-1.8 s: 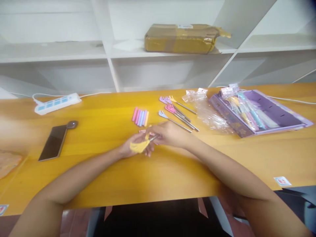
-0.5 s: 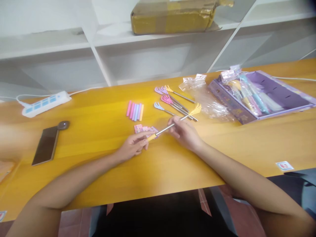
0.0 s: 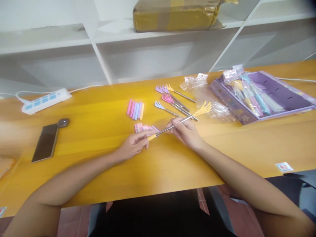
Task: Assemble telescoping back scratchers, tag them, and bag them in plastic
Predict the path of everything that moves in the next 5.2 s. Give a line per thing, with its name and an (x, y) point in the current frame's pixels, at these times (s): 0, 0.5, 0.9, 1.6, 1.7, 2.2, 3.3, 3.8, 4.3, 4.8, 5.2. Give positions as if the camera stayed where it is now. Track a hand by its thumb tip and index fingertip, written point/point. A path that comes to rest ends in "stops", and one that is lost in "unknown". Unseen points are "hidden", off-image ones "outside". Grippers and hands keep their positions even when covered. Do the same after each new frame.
yellow claw with telescoping metal rod: (184, 120) (182, 120) (177, 119) (173, 127) (173, 126) (173, 127) (170, 130) (165, 136) (164, 139) stops
yellow handle sleeve: (149, 138) (148, 139) (148, 138) (147, 140) (147, 140) (146, 140) (146, 141) (144, 144) stops
left hand: (150, 140)/(155, 132) (150, 140)/(155, 134) (149, 138)/(153, 132) (147, 141)/(152, 136) (147, 142)/(152, 136) (146, 142)/(151, 137) (146, 142)/(151, 138) (147, 146)/(151, 141) (147, 148)/(152, 144) stops
right hand: (173, 121)/(168, 129) (171, 121)/(165, 130) (193, 103)/(180, 105) (182, 109)/(183, 113) (182, 110)/(182, 113) (181, 112)/(182, 113) (175, 118)/(174, 119) (166, 129)/(166, 130) (163, 132)/(161, 132) stops

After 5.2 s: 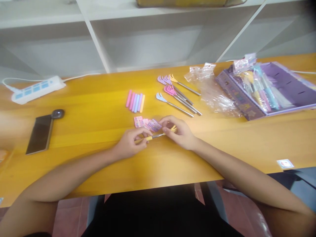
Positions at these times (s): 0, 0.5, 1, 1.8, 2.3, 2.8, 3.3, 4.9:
yellow claw with telescoping metal rod: (163, 134) (163, 135) (164, 132) (159, 129) (153, 136) (149, 129) (151, 127) (182, 117)
yellow handle sleeve: (145, 139) (145, 139) (146, 138) (142, 135) (137, 135) hidden hidden (94, 130)
left hand: (146, 142)/(151, 138) (146, 143)/(151, 138) (148, 142)/(153, 136) (148, 142)/(145, 139) (133, 133)/(134, 136) (130, 130)/(129, 133) (137, 136)/(135, 136) (94, 131)/(90, 134)
right hand: (162, 128)/(159, 125) (161, 129)/(157, 124) (161, 125)/(159, 121) (163, 132)/(161, 124) (155, 140)/(157, 136) (159, 130)/(158, 127) (162, 123)/(160, 124) (255, 108)/(251, 102)

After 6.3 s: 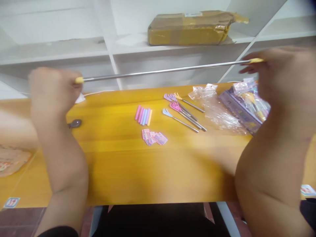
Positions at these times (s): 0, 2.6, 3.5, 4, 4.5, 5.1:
yellow claw with telescoping metal rod: (172, 70) (179, 65) (187, 62) (182, 66) (175, 72) (153, 105)
yellow handle sleeve: (78, 80) (75, 77) (73, 78) (89, 82) (104, 85) (139, 107)
left hand: (72, 87)/(77, 91) (77, 80)/(76, 87) (74, 78)/(75, 86) unknown
right hand: (253, 67)/(241, 60) (274, 55)/(259, 51) unknown

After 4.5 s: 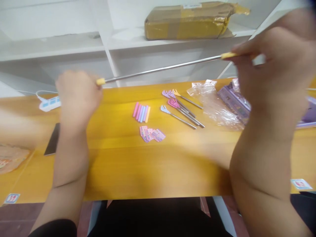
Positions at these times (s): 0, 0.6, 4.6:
yellow claw with telescoping metal rod: (170, 67) (149, 102) (155, 99)
yellow handle sleeve: (100, 82) (136, 104) hidden
left hand: (94, 88)/(94, 91) (127, 107)/(129, 113) unknown
right hand: (226, 54)/(224, 61) (164, 96)/(163, 104) (166, 93)/(164, 97)

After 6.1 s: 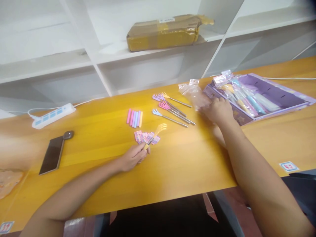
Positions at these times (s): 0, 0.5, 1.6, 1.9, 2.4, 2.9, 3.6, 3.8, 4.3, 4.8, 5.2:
yellow claw with telescoping metal rod: (157, 133) (155, 130) (173, 118) (160, 129) (157, 140) (157, 140) (151, 145) (149, 147) (135, 136) (134, 138) (128, 137)
yellow handle sleeve: (146, 147) (146, 145) (153, 134) hidden hidden hidden hidden hidden (154, 145) (152, 145) (150, 145)
clear plastic bag: (201, 100) (194, 80) (119, 128) (105, 129) (107, 129) (113, 130) (109, 130) (105, 129) (107, 127) (108, 129) (106, 131)
left hand: (148, 150)/(148, 155) (147, 151)/(150, 143) (146, 147)/(143, 152) (135, 136)/(134, 142) (135, 136)/(136, 140) (136, 137)/(137, 140) (149, 150)/(151, 151) (150, 152)/(151, 156) (136, 136)/(139, 144) (146, 144)/(140, 156) (146, 144)/(143, 154)
right hand: (201, 108)/(210, 103) (200, 95)/(200, 97) (166, 123)/(163, 127) (166, 132)/(168, 142) (160, 142)/(163, 150) (160, 143)/(162, 151) (154, 148)/(147, 140) (153, 150)/(145, 137) (154, 150)/(148, 143) (153, 149)/(149, 148) (153, 151)/(147, 137)

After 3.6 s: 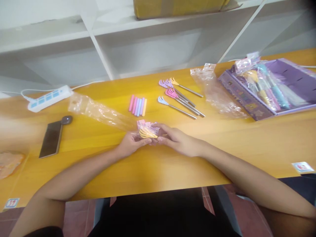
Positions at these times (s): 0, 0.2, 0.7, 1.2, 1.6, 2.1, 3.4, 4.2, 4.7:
yellow claw with telescoping metal rod: (155, 136) (151, 137) (137, 124) (136, 126) (129, 126) (123, 125) (117, 116) (132, 117) (133, 107)
yellow handle sleeve: hidden hidden (158, 136) (155, 135) (153, 135) (150, 136) (140, 134) (145, 130) (143, 131)
clear plastic bag: (109, 117) (103, 116) (106, 113) (108, 116) (105, 117) (112, 120) (114, 115) (135, 123) (137, 120)
left hand: (152, 140)/(153, 141) (153, 143)/(153, 146) (138, 125)/(141, 133) (149, 134)/(141, 145) (148, 134)/(144, 144) (149, 135)/(150, 139) (157, 143)/(144, 153) (151, 146)/(153, 150) (146, 133)/(146, 132)
right hand: (157, 139)/(149, 129) (156, 141)/(147, 126) (157, 140)/(151, 133) (156, 139)/(151, 138) (156, 142)/(149, 127) (160, 144)/(163, 147) (155, 142)/(151, 132) (161, 143)/(148, 141) (161, 146)/(151, 143)

